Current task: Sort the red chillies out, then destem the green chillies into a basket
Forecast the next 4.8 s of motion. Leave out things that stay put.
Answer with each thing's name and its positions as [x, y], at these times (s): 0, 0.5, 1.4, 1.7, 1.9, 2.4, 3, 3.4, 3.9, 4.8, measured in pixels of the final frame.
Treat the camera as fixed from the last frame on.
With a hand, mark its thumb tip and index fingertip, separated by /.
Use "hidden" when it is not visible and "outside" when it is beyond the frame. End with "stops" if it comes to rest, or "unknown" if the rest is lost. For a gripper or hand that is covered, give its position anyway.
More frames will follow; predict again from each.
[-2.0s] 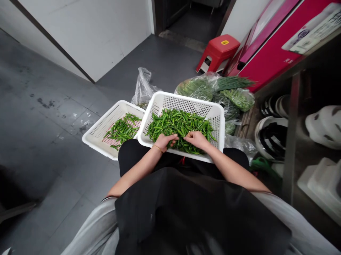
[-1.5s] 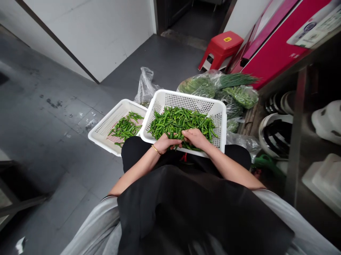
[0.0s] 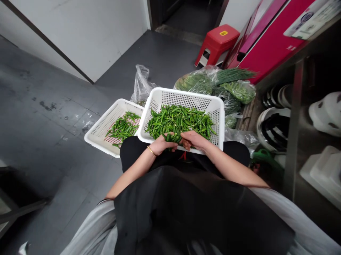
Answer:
handful of green chillies: [172, 139] [163, 145] [163, 138] [172, 138] [170, 140] [157, 135] [166, 133] [159, 133] [172, 139] [171, 136]
left hand: [180, 146]/[177, 141] [172, 140]/[171, 140] [170, 129]/[168, 130] [179, 131]/[176, 131] [176, 133]/[174, 133] [162, 128]/[161, 126] [172, 125]/[173, 125] [164, 126]/[162, 127] [180, 134]/[178, 127] [177, 131]/[174, 128]
right hand: [179, 134]/[180, 143] [182, 124]/[183, 134] [184, 128]/[184, 128] [180, 140]/[181, 143] [175, 142]/[179, 148] [179, 127]/[179, 127] [173, 132]/[177, 139] [181, 139]/[177, 139] [179, 126]/[179, 127] [173, 125]/[177, 128]

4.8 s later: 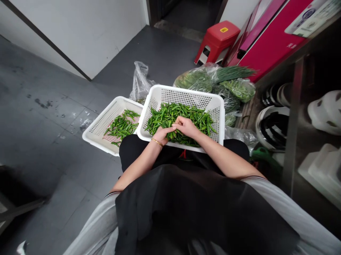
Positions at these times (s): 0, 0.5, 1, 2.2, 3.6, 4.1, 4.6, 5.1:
handful of green chillies: hidden hidden hidden [170, 125] [169, 126] [176, 125] [167, 138] [174, 128]
left hand: [178, 129]/[175, 127] [169, 127]/[168, 123] [158, 122]/[157, 113] [171, 119]/[170, 125] [175, 124]/[174, 124] [183, 128]/[180, 126] [174, 131]/[174, 132] [184, 130]/[179, 131]
right hand: [173, 123]/[178, 126] [179, 141]/[182, 143] [190, 130]/[191, 130] [185, 129]/[187, 130] [185, 121]/[184, 122] [181, 122]/[182, 124] [180, 130]/[178, 130] [180, 122]/[180, 124]

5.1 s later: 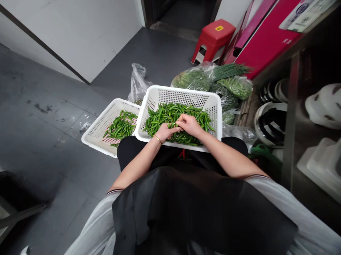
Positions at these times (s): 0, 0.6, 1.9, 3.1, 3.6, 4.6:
handful of green chillies: [172, 127] [162, 126] [169, 121] [166, 128] [155, 130] [152, 128]
left hand: [182, 129]/[177, 130] [172, 126]/[170, 126] [179, 125]/[173, 124] [168, 117]/[165, 121] [161, 123]/[160, 122] [156, 119]/[154, 118]
right hand: [178, 121]/[177, 123] [174, 120]/[174, 122] [172, 112]/[175, 111] [174, 126]/[176, 129] [171, 120]/[178, 123] [166, 119]/[168, 118]

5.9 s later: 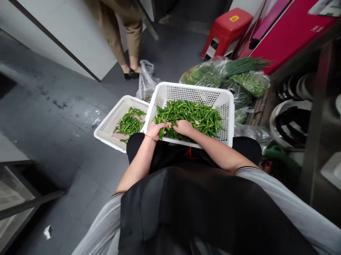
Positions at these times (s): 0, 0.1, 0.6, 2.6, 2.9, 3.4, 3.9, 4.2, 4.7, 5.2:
handful of green chillies: hidden hidden hidden hidden [176, 118] [155, 133] [172, 132] [173, 141] [165, 149] [170, 121]
right hand: [174, 125]/[178, 126] [177, 126]/[179, 126] [177, 133]/[180, 139] [172, 118]/[173, 118] [177, 112]/[177, 114] [173, 125]/[177, 122] [177, 135]/[177, 135] [175, 131]/[181, 136] [177, 119]/[182, 124] [173, 116]/[175, 119]

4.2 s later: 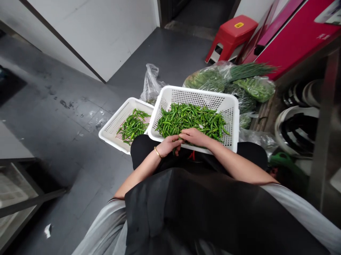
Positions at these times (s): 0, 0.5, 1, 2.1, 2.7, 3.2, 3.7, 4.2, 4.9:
handful of green chillies: [178, 144] [171, 152] [175, 124] [176, 133] [178, 126] [179, 126] [161, 129] [171, 135] [174, 136]
left hand: [185, 141]/[184, 143] [172, 152]/[176, 152] [179, 127]/[177, 127] [184, 127]/[177, 129] [186, 127]/[179, 127] [190, 128]/[183, 129] [167, 124]/[167, 122] [178, 129]/[175, 130] [183, 129]/[179, 131]
right hand: [180, 135]/[186, 140] [182, 122]/[187, 127] [178, 119]/[180, 122] [182, 121]/[183, 121] [183, 120]/[186, 122] [186, 121]/[188, 123] [180, 133]/[180, 133] [179, 126]/[180, 125] [182, 127]/[182, 126]

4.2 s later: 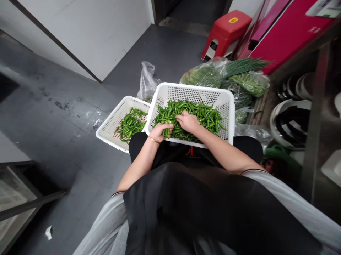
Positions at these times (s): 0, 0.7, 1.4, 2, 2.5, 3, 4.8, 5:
left hand: [174, 125]/[171, 126] [179, 125]/[175, 127] [178, 126]/[173, 124] [177, 119]/[173, 121] [174, 122]/[170, 125] [173, 125]/[171, 122] unknown
right hand: [175, 123]/[176, 122] [178, 123]/[178, 122] [177, 126]/[177, 127] [178, 117]/[179, 114] [175, 140]/[180, 144] [179, 128]/[182, 131] [160, 127]/[157, 119] [162, 130]/[159, 121]

